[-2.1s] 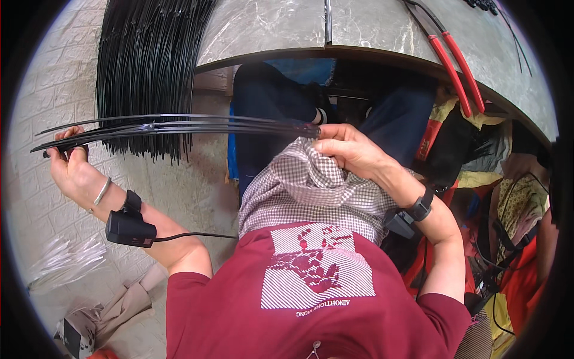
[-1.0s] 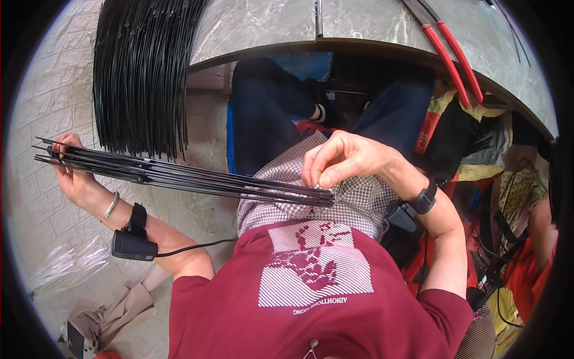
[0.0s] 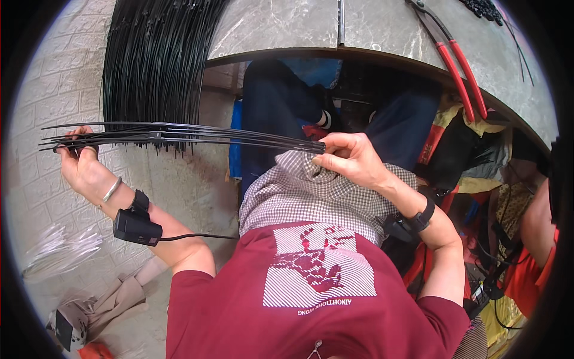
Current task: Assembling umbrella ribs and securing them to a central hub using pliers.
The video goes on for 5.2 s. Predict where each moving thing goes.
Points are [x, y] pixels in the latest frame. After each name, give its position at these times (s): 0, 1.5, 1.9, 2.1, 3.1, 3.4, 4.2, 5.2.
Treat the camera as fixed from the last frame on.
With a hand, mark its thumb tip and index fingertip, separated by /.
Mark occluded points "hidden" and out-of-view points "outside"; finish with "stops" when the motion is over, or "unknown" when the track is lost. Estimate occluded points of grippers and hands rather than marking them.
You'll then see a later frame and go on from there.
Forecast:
black umbrella rib assembly with hub: [170, 135] [156, 173] [151, 204] [155, 193] [169, 165] [153, 193] [217, 208] [167, 224]
left hand: [60, 148]/[68, 137] [57, 170]/[56, 163] [43, 192]/[41, 185] [51, 195]/[51, 190] [93, 189]/[95, 183] [69, 196]/[68, 192] [35, 195]/[38, 169] unknown
right hand: [322, 158]/[317, 147] [328, 168]/[310, 152] [311, 200]/[290, 180] [308, 185]/[300, 176] [303, 155]/[290, 148] [316, 152]/[310, 154] [379, 188]/[373, 197] [342, 136]/[333, 141]

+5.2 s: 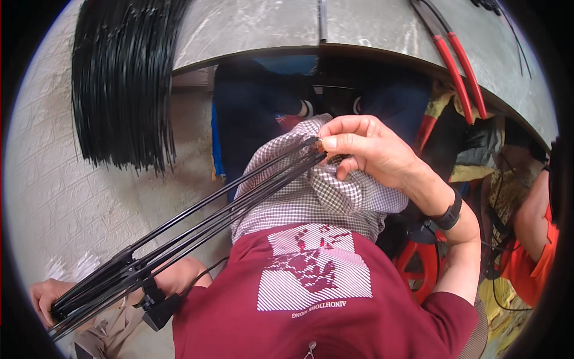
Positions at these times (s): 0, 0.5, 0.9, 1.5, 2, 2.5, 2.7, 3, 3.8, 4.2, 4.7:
black umbrella rib assembly with hub: [161, 251] [157, 177] [162, 130] [149, 140] [146, 140] [138, 151] [137, 150] [137, 144] [139, 141] [140, 139] [144, 140]
right hand: [329, 140]/[320, 143] [369, 134]/[350, 132] [340, 86]/[324, 77] [302, 122]/[300, 113] [304, 132]/[301, 120] [295, 132]/[295, 113] [299, 128]/[299, 109] [300, 125]/[300, 107] [304, 120]/[301, 102] [306, 116]/[305, 101] [308, 122]/[309, 113]

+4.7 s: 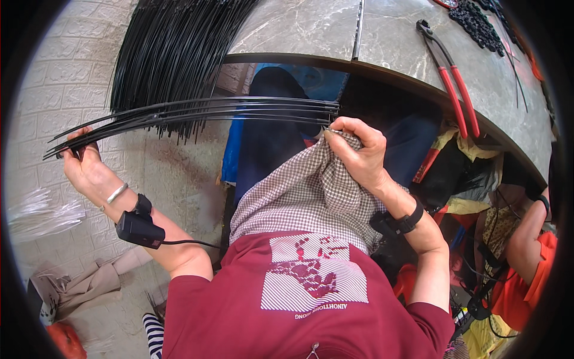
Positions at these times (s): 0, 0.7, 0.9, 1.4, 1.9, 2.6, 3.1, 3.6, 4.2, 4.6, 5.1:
black umbrella rib assembly with hub: [176, 112] [178, 109] [178, 111] [177, 115] [178, 115] [161, 128] [169, 132] [196, 102] [207, 37] [290, 21] [325, 12]
left hand: [65, 150]/[72, 136] [76, 141]/[77, 133] [74, 143]/[77, 134] [83, 141]/[79, 137] [82, 145]/[81, 138] [48, 166]/[52, 156] [45, 149]/[50, 140] [51, 95]/[62, 81] [168, 5]/outside [268, 5]/outside [307, 0]/outside
right hand: [330, 134]/[333, 126] [331, 136]/[331, 125] [333, 134]/[332, 125] [324, 136]/[327, 131] [312, 131]/[305, 125] [353, 115]/[359, 110] [369, 92]/[364, 85] [352, 109]/[348, 100] [340, 92]/[330, 84] outside outside

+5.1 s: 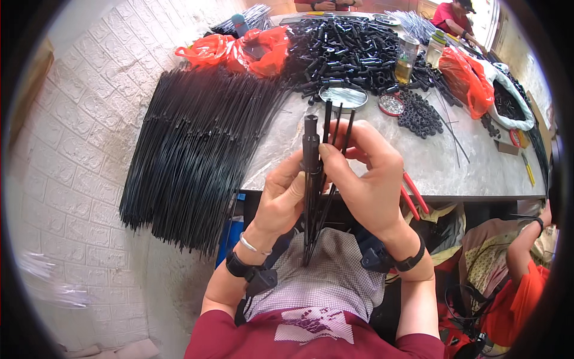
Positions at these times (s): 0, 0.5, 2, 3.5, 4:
black umbrella rib assembly with hub: [316, 184] [300, 182] [289, 194] [259, 195] [264, 198]
left hand: [305, 175]/[316, 143] [290, 167]/[296, 139] [271, 180]/[276, 155] [223, 165]/[276, 150] [235, 163]/[282, 144]
right hand: [327, 149]/[330, 130] [304, 175]/[307, 165] [287, 181]/[297, 173] [281, 206]/[273, 190] [282, 188]/[278, 177]

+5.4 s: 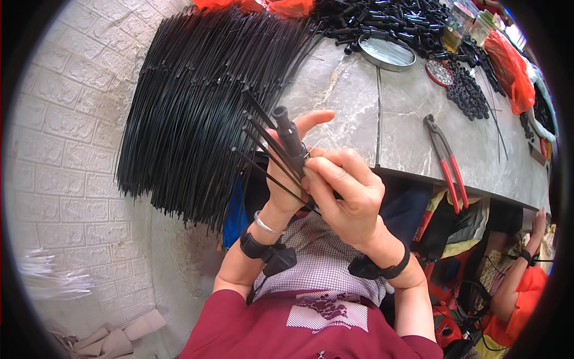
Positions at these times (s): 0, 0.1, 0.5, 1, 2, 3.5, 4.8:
black umbrella rib assembly with hub: [294, 172] [295, 173] [295, 179] [302, 180] [304, 145] [310, 167] [291, 149]
left hand: [270, 129]/[322, 112] [270, 130]/[323, 114] [267, 132]/[328, 118] [266, 132]/[333, 121] [269, 125]/[333, 113] [277, 159]/[340, 123] [238, 146]/[297, 139]
right hand: [315, 172]/[314, 160] [315, 172]/[314, 161] [317, 171]/[321, 162] [323, 166]/[331, 147] [312, 183]/[309, 180] [352, 166]/[354, 143] [450, 180]/[459, 163]

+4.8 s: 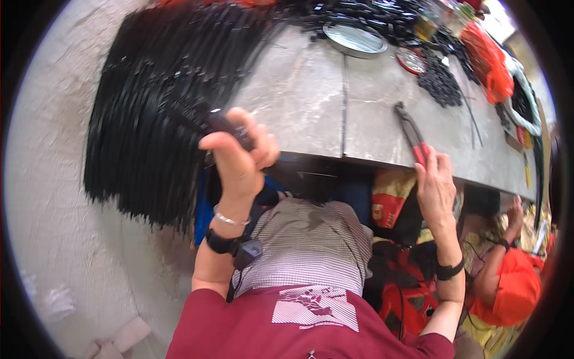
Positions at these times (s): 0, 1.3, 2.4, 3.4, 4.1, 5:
black umbrella rib assembly with hub: [247, 144] [248, 167] [255, 162] [261, 148] [270, 153] [270, 191]
red-handled pliers: [419, 148] [321, 218] [309, 215] [424, 137] stops
left hand: [191, 145]/[254, 132] [213, 183]/[283, 152] [206, 150]/[286, 164] [227, 129]/[274, 151] [251, 148]/[286, 153] [277, 200]/[282, 177]
right hand: [420, 166]/[429, 149] [357, 232]/[328, 223] [313, 238]/[306, 215] [427, 153]/[432, 133] [293, 167]/[295, 146] [302, 186]/[303, 176]

